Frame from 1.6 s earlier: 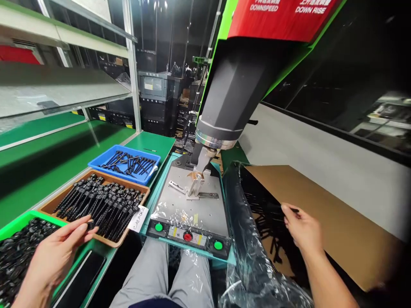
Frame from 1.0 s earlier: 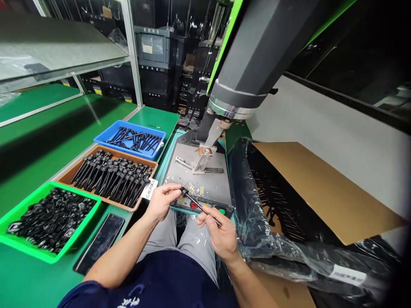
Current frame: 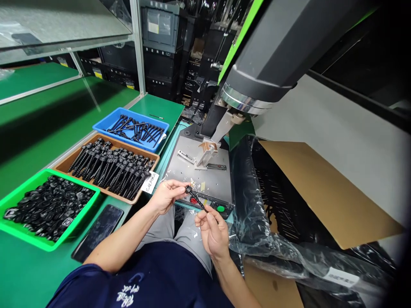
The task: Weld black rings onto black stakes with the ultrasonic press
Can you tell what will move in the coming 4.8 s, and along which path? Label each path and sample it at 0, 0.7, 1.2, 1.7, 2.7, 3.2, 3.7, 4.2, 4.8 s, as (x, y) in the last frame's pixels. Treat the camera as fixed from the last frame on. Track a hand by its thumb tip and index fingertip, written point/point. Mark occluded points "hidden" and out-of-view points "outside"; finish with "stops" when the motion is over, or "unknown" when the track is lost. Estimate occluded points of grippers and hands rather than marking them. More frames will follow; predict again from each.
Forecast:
black plastic stake: (200, 203) (202, 204) (207, 193) (210, 153) (206, 155) stops
small black ring: (188, 189) (193, 191) (206, 181) (212, 143) stops
clear plastic film sheet: (192, 198) (192, 198) (192, 198) (192, 198) (192, 198) (188, 192) (181, 197) (194, 198) (232, 184)
left hand: (186, 189)/(184, 187) (194, 192)/(191, 189) (211, 183)/(207, 179) (218, 147)/(215, 144) (204, 144)/(204, 141) (174, 177)/(173, 167) (165, 188)/(158, 183) (176, 190)/(174, 188) (204, 175)/(207, 153)
right hand: (209, 215)/(206, 207) (216, 217)/(211, 209) (218, 212)/(216, 202) (219, 208)/(223, 196) (230, 208)/(227, 200) (207, 187)/(208, 179) (199, 189)/(199, 190) (217, 187)/(219, 184) (256, 163)/(256, 158)

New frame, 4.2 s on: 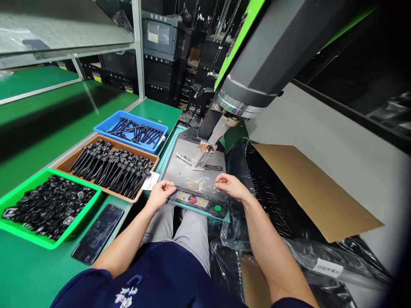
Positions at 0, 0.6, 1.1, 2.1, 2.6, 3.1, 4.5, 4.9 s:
clear plastic film sheet: (193, 197) (228, 182) (202, 172) (188, 221) (190, 229) (196, 195) (199, 165) (198, 165)
left hand: (176, 188)/(174, 187) (204, 172)/(205, 153) (195, 147)/(207, 138) (201, 221)/(202, 214) (199, 200)/(195, 200) (197, 171)/(197, 171) (199, 133)/(191, 134) (200, 134)/(192, 135)
right hand: (215, 185)/(216, 183) (250, 161)/(250, 157) (231, 205)/(233, 197) (246, 227)/(233, 194) (236, 224)/(231, 213) (235, 186)/(237, 182) (219, 144)/(223, 144) (218, 146)/(222, 146)

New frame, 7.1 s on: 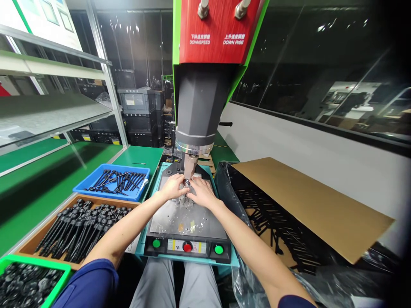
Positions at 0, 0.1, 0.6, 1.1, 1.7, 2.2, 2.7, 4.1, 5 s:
clear plastic film sheet: (184, 205) (184, 207) (183, 207) (186, 205) (186, 205) (186, 205) (186, 205) (182, 233) (182, 263)
left hand: (190, 189)/(185, 185) (190, 190)/(186, 186) (185, 202)/(182, 191) (154, 259)/(156, 255) (158, 242)/(158, 247) (159, 242)/(158, 249) (155, 249)/(154, 257) (158, 259)/(161, 257) (164, 269)/(161, 271)
right hand: (189, 194)/(188, 180) (189, 194)/(188, 180) (189, 193)/(189, 179) (221, 238)/(219, 236) (220, 253)/(218, 256) (218, 252)/(218, 256) (211, 244)/(213, 239) (204, 252)/(208, 255) (204, 262)/(209, 263)

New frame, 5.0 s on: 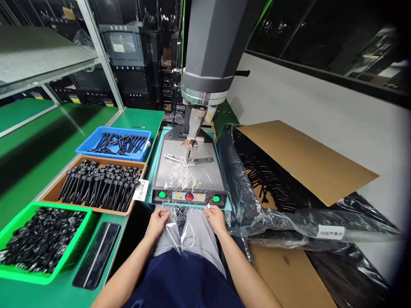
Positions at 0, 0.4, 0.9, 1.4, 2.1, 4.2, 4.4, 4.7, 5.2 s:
black plastic stake: (191, 152) (191, 152) (190, 151) (188, 155) (180, 195) hidden hidden hidden hidden
small black ring: (193, 143) (193, 143) (192, 143) (191, 146) (186, 184) hidden hidden hidden hidden
clear plastic film sheet: (186, 207) (183, 207) (179, 207) (176, 212) stops
small black ring: hidden hidden hidden hidden hidden hidden hidden (59, 228) (131, 187)
left hand: (170, 212)/(168, 213) (169, 213)/(166, 215) (166, 213)/(163, 208) (168, 210)/(169, 204) (179, 205)/(180, 202) (70, 240)/(74, 240) (59, 238)/(64, 241) (60, 222)/(62, 225) (130, 190)/(130, 185)
right hand: (204, 207)/(207, 208) (213, 202)/(215, 200) (193, 146)/(192, 141) (189, 155)/(192, 151) (181, 194)/(181, 184) unknown

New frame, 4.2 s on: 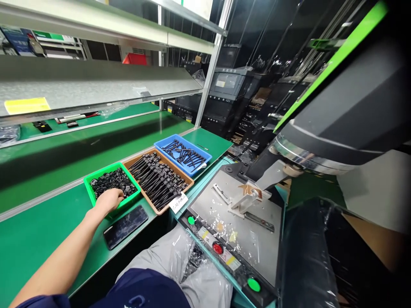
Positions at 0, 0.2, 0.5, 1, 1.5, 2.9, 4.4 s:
small black ring: hidden hidden (125, 186) (178, 193) (204, 220) (216, 232) (260, 189)
black plastic stake: hidden hidden hidden (286, 293) (231, 254) (222, 254) (249, 198)
left hand: (123, 197)/(124, 199) (120, 191)/(120, 195) (128, 183)/(127, 185) (177, 195)/(178, 190) (205, 223)/(208, 218) (214, 233)/(219, 226) (260, 192)/(261, 191)

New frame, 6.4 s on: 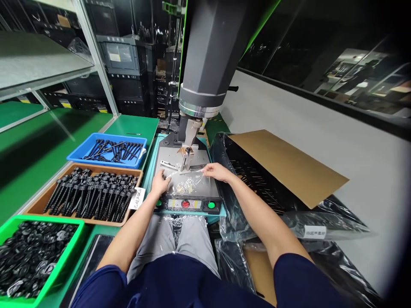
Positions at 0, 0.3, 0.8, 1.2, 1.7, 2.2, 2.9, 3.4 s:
clear plastic film sheet: (186, 192) (185, 198) (189, 187) (191, 170) (196, 166) (195, 167) (192, 166) (191, 167)
left hand: (170, 178)/(165, 169) (174, 173)/(166, 167) (173, 166)/(169, 168) (178, 146)/(174, 149) (184, 138)/(181, 140) (184, 141)/(181, 142) (184, 138)/(179, 140) (181, 137)/(176, 141)
right hand: (203, 175)/(205, 173) (206, 168)/(206, 166) (205, 160)/(208, 156) (209, 144)/(213, 146) (212, 141)/(216, 145) (215, 146)/(218, 147) (218, 153)/(218, 153) (227, 164)/(227, 162)

